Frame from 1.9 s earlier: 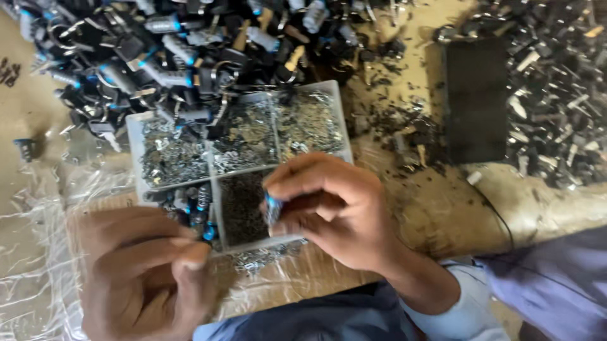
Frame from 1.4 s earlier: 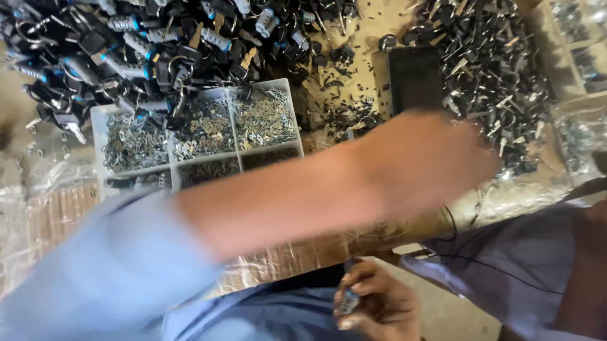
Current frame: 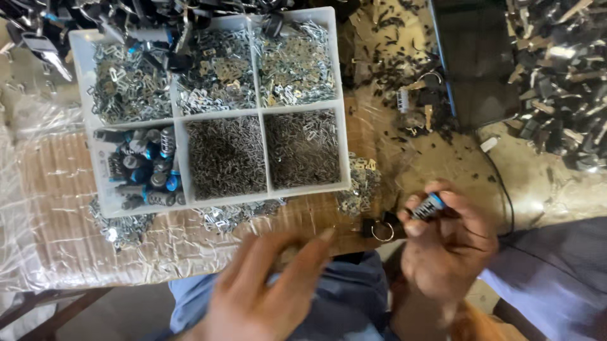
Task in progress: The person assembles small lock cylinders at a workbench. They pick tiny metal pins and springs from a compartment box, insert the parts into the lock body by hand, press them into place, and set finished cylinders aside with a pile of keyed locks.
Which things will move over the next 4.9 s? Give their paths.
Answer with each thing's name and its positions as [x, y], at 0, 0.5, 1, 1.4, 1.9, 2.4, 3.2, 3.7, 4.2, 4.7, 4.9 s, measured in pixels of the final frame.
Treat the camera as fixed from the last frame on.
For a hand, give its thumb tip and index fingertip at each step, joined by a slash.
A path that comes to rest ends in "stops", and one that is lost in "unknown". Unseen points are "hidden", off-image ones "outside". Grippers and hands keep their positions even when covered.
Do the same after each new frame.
grey lock cylinder with blue cap: [427, 207] [357, 288] [329, 294] [322, 290] [312, 294] [375, 299] [343, 298] [323, 283] [352, 293] [322, 282] [309, 292]
left hand: [318, 253]/[320, 231] [249, 276]/[258, 259] [274, 274]/[277, 241] [261, 298]/[265, 285] [297, 304]/[291, 298] [328, 240]/[325, 204] [282, 279]/[288, 260] [306, 305]/[307, 289] [306, 266]/[312, 236] [307, 295]/[303, 286] [294, 313]/[294, 300]
right hand: [413, 227]/[442, 208] [349, 310]/[369, 271] [324, 315]/[333, 281] [313, 312]/[324, 274] [311, 315]/[313, 283] [368, 320]/[383, 284] [337, 314]/[349, 281] [318, 305]/[326, 275] [344, 310]/[356, 281] [323, 304]/[331, 270] [307, 310]/[308, 279]

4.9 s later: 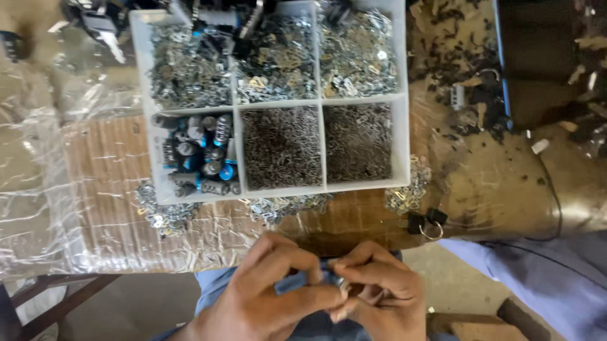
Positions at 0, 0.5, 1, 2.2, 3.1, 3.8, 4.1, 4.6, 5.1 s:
grey lock cylinder with blue cap: [342, 286] [359, 288] [349, 287] [366, 288] [311, 292] [318, 291] [316, 276] [322, 283] [372, 303]
left hand: [329, 307]/[331, 294] [312, 274]/[317, 254] [331, 313]/[337, 294] [327, 283]/[321, 277] [238, 254]/[205, 220] [234, 263]/[197, 221] [254, 288]/[245, 280] [318, 304]/[320, 298] [377, 315]/[377, 277]
right hand: [338, 304]/[340, 273] [352, 307]/[363, 271] [342, 307]/[348, 282] [362, 304]/[374, 272] [315, 312]/[314, 275] [316, 315]/[320, 281] [310, 300]/[316, 265] [322, 305]/[329, 270] [380, 318]/[386, 290]

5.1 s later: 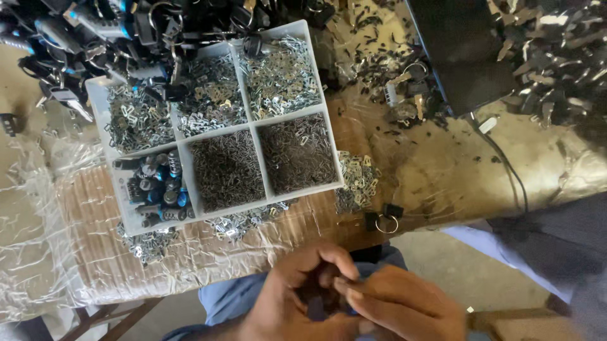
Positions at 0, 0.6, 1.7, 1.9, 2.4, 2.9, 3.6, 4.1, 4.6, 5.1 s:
grey lock cylinder with blue cap: [349, 305] [308, 283] hidden hidden hidden hidden hidden hidden hidden hidden
pair of black-headed keys on a ring: [383, 219] [254, 272] hidden hidden hidden hidden hidden hidden hidden hidden
grey lock cylinder with blue cap: hidden hidden [226, 188] [278, 129] [263, 154] [265, 173] [259, 173] [268, 154] [261, 167] [267, 171]
left hand: [354, 315]/[348, 278] [267, 286]/[254, 264] [202, 206]/[192, 195] [241, 185]/[227, 177] [242, 178]/[229, 169] [240, 182]/[225, 170] [247, 180]/[226, 177] [245, 170]/[235, 161] [253, 179]/[239, 171] [248, 185]/[231, 173]
right hand: [363, 319]/[361, 290] [319, 286]/[327, 271] [253, 188]/[228, 152] [280, 141]/[267, 109] [272, 174]/[259, 136] [275, 181]/[267, 151] [275, 183]/[267, 163] [275, 169]/[270, 135] [279, 177]/[267, 153] [279, 181]/[279, 159]

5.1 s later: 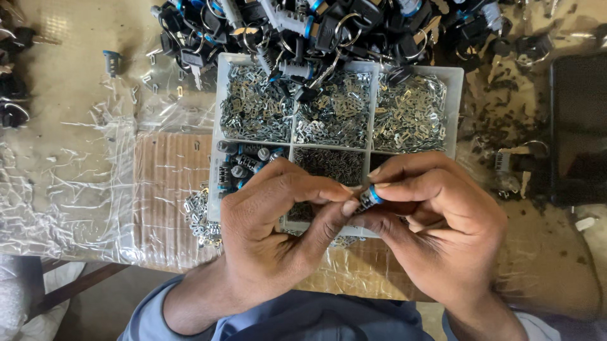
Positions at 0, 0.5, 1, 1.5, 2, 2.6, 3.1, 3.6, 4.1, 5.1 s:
grey lock cylinder with blue cap: [368, 199] [374, 184] [370, 188] [370, 191] [371, 184] [363, 198] [368, 201] [359, 211] [379, 178] [365, 194]
left hand: [347, 207]/[339, 192] [346, 187]/[335, 179] [345, 197]/[344, 185] [344, 193]/[341, 180] [340, 196]/[345, 183] [351, 200]/[339, 195] [349, 203]/[333, 193] [352, 219]/[336, 204] [346, 195]/[349, 182] [333, 199]/[326, 181]
right hand: [369, 209]/[381, 191] [367, 193]/[380, 164] [376, 197]/[388, 171] [373, 202]/[389, 179] [373, 201]/[388, 173] [363, 213]/[378, 188] [364, 212]/[382, 190] [360, 217]/[374, 197] [380, 194]/[395, 165] [362, 204]/[378, 174]

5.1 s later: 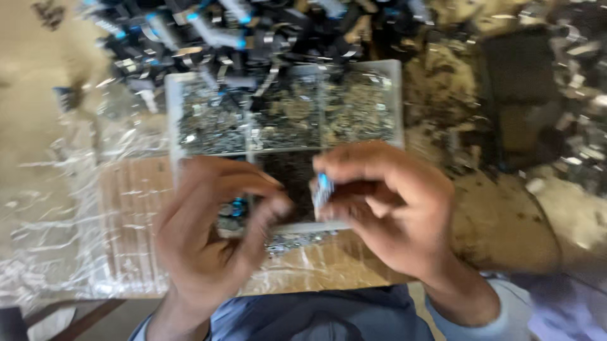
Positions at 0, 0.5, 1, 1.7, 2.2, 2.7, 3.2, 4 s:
grey lock cylinder with blue cap: [322, 190] [411, 301] [386, 302] [461, 232] [459, 279] [411, 327] [364, 314] outside
left hand: [296, 200]/[285, 184] [484, 204]/[490, 190] unknown
right hand: [322, 200]/[331, 169] [403, 322]/[425, 292] [381, 319]/[396, 292] [452, 250]/[487, 234] [439, 298]/[472, 270] outside/[416, 308] [358, 328]/[367, 297] outside/[330, 337]

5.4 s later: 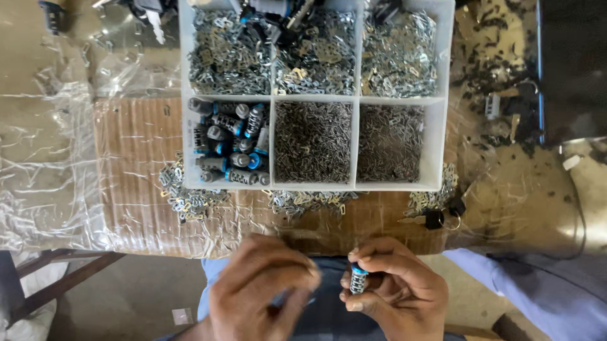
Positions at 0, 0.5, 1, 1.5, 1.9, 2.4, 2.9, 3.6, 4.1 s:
grey lock cylinder with blue cap: [358, 278] [351, 300] [368, 289] [355, 281] [330, 318] [341, 293] [343, 281] [373, 292] [366, 281]
left hand: [321, 276]/[312, 272] [342, 295]/[338, 275] [330, 265]/[331, 240] [337, 294]/[334, 281] [318, 314]/[316, 293] [263, 257]/[235, 213] [275, 276]/[275, 269] [333, 277]/[333, 249] [326, 286]/[328, 267]
right hand: [349, 297]/[362, 263] [353, 309]/[360, 282] [360, 302]/[373, 276] [350, 300]/[363, 264] [331, 317]/[328, 288] [333, 308]/[342, 273] [337, 298]/[349, 258] [361, 313]/[377, 280] [355, 300]/[372, 266]

